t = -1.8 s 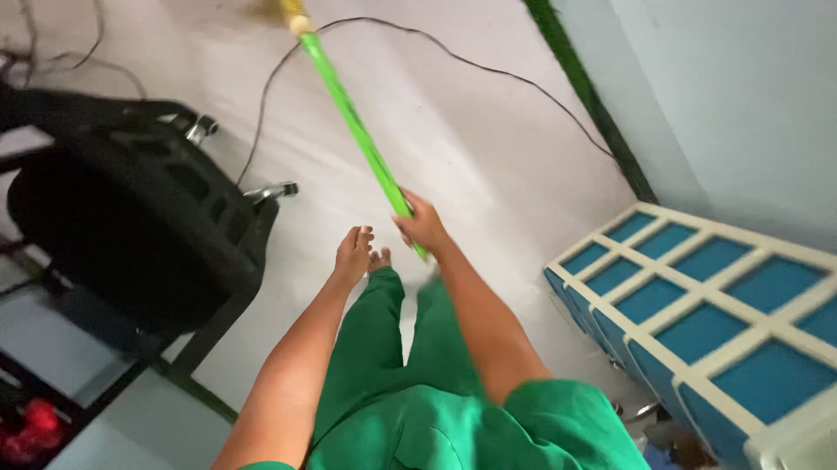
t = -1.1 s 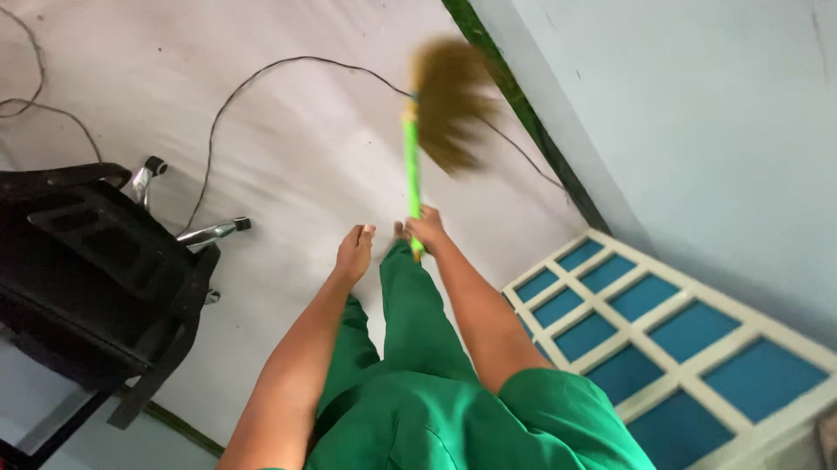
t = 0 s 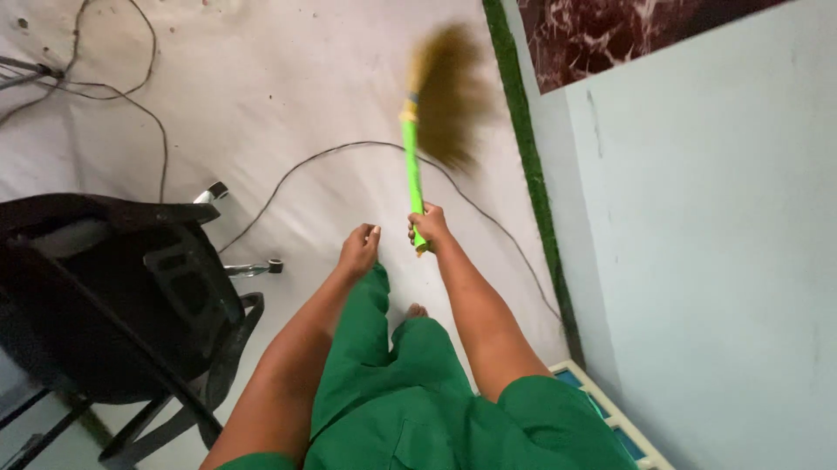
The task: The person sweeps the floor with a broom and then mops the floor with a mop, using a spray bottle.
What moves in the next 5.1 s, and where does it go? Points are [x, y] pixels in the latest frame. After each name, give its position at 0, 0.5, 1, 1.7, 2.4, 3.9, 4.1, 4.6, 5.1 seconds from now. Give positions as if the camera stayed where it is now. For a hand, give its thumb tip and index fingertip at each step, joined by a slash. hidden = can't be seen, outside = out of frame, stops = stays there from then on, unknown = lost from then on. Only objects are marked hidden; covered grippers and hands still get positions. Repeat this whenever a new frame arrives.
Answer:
grass broom with green handle: [409, 125] [452, 39] outside outside outside [280, 111] outside [122, 125] outside
left hand: [378, 228]/[375, 230] [357, 193]/[358, 195] [391, 127]/[395, 136] [389, 115]/[391, 129] [364, 125]/[372, 132] [374, 97]/[383, 105] [356, 91]/[366, 99] [269, 122]/[276, 127] [212, 155]/[202, 154]
right hand: [410, 216]/[410, 211] [458, 170]/[462, 152] [426, 57]/[416, 32] [444, 19]/outside outside [360, 73]/[370, 78] [302, 9]/[309, 17] [232, 83]/[237, 92] [64, 135]/[69, 145]

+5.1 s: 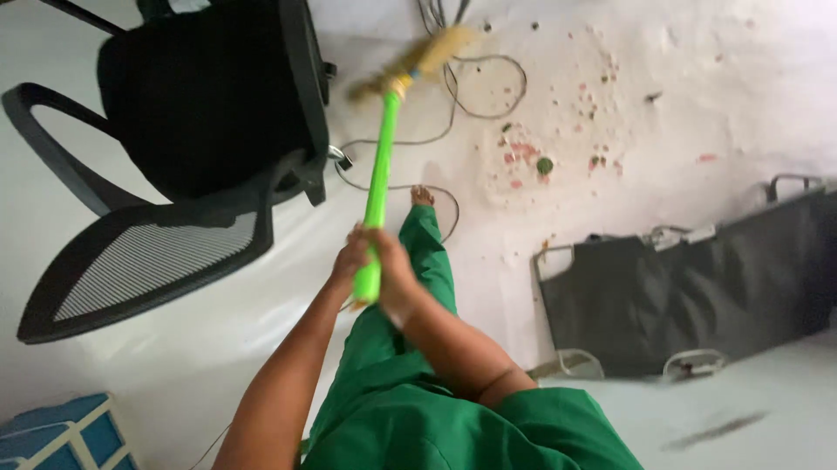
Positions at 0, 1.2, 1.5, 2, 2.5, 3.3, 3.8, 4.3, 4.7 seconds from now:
grass broom with green handle: [392, 101] outside [361, 15] [413, 133] [422, 144] [494, 202] [659, 167] [651, 170] [661, 201]
black mesh-back office chair: [196, 137] [196, 137] [202, 145] [184, 144] [160, 102] stops
left hand: [364, 245]/[367, 228] [310, 155]/[307, 154] [327, 164]/[315, 144] [340, 172]/[318, 143] [351, 168]/[343, 143] [435, 195]/[436, 182] [509, 211]/[510, 199] [525, 214]/[525, 204] [543, 215]/[543, 204]
right hand: [365, 232]/[357, 233] [320, 55]/[314, 63] [374, 96]/[366, 102] [386, 206]/[380, 219] [447, 233]/[433, 231] [505, 258]/[497, 261] [612, 217]/[607, 224] [602, 306]/[589, 302] [616, 250]/[612, 258]

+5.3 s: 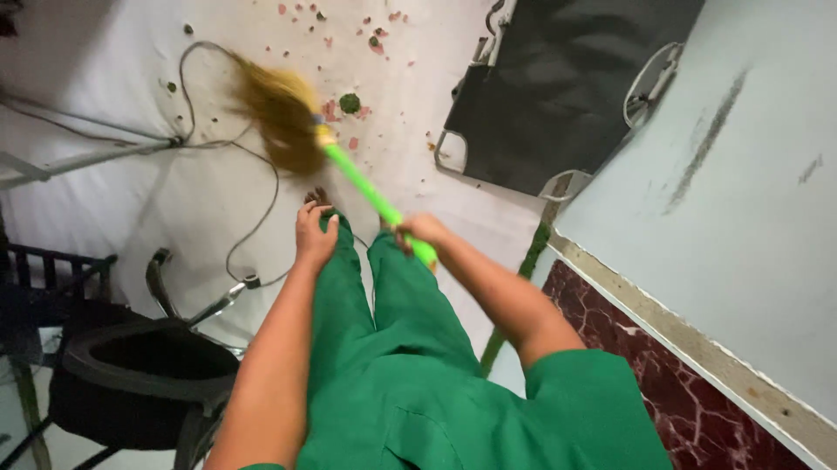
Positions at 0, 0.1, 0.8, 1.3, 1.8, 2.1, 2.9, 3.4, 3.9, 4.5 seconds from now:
grass broom with green handle: [331, 149] [361, 115] outside outside outside outside outside outside outside outside
left hand: [335, 219]/[329, 211] [336, 213]/[330, 202] [216, 163]/[214, 158] [195, 159]/[196, 156] [229, 82]/[230, 83] [274, 26]/[271, 28] outside outside outside outside
right hand: [395, 229]/[394, 236] [390, 184]/[392, 193] [257, 198]/[253, 196] [273, 53]/[271, 63] [305, 84]/[308, 90] [340, 48]/[341, 61] outside outside outside outside

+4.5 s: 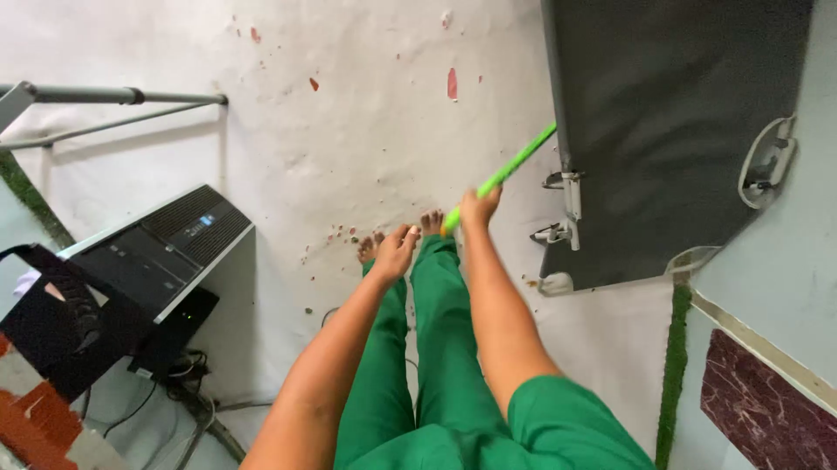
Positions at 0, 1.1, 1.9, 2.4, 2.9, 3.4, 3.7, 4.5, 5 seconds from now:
grass broom with green handle: [547, 133] [431, 100] outside outside outside outside outside outside [250, 1]
left hand: [414, 231]/[416, 232] [338, 257]/[349, 269] [308, 227]/[323, 227] [399, 94]/[410, 96] [342, 51]/[360, 61] [329, 60]/[348, 71] [310, 20]/[337, 38] outside outside/[345, 1]
right hand: [473, 189]/[498, 171] [418, 320]/[431, 285] [296, 62]/[296, 68] [414, 55]/[430, 31] [395, 26]/outside outside outside outside outside

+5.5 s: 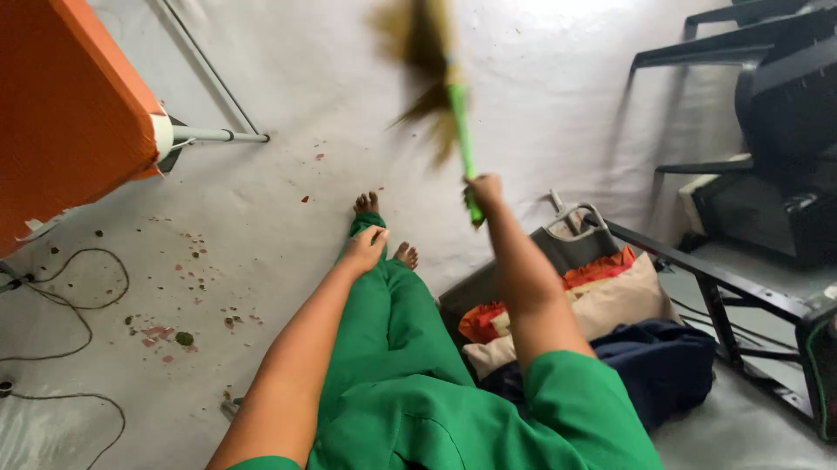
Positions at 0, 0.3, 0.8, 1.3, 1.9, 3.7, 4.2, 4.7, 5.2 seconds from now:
grass broom with green handle: [456, 91] [485, 12] [317, 97] outside outside [187, 67] outside outside outside
left hand: [386, 233]/[383, 233] [358, 203]/[362, 207] [328, 162]/[338, 174] [403, 94]/[410, 101] [413, 59]/[428, 74] [303, 223]/[325, 216] [309, 196]/[333, 194] [321, 178]/[345, 177] [340, 143]/[362, 146]
right hand: [458, 179]/[462, 188] [448, 181]/[454, 178] [370, 166]/[364, 167] [485, 49]/[502, 42] outside [287, 189]/[290, 191] [324, 167]/[334, 168] [357, 120]/[359, 126] [329, 45]/[332, 58]

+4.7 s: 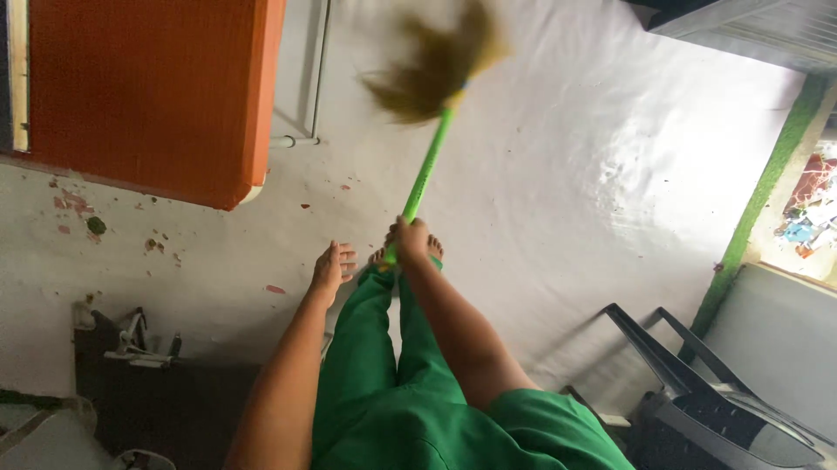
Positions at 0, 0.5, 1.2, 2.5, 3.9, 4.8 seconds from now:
grass broom with green handle: [447, 115] [426, 76] [504, 153] [414, 257] [386, 62] [363, 187]
left hand: [334, 243]/[352, 248] [369, 235]/[383, 241] [370, 260]/[382, 265] [262, 314]/[282, 318] [342, 254]/[356, 259] [336, 276]/[350, 280]
right hand: [395, 222]/[393, 226] [419, 155]/[415, 165] [496, 226]/[490, 232] [345, 306]/[348, 305] [389, 216]/[389, 216] [400, 281]/[395, 282]

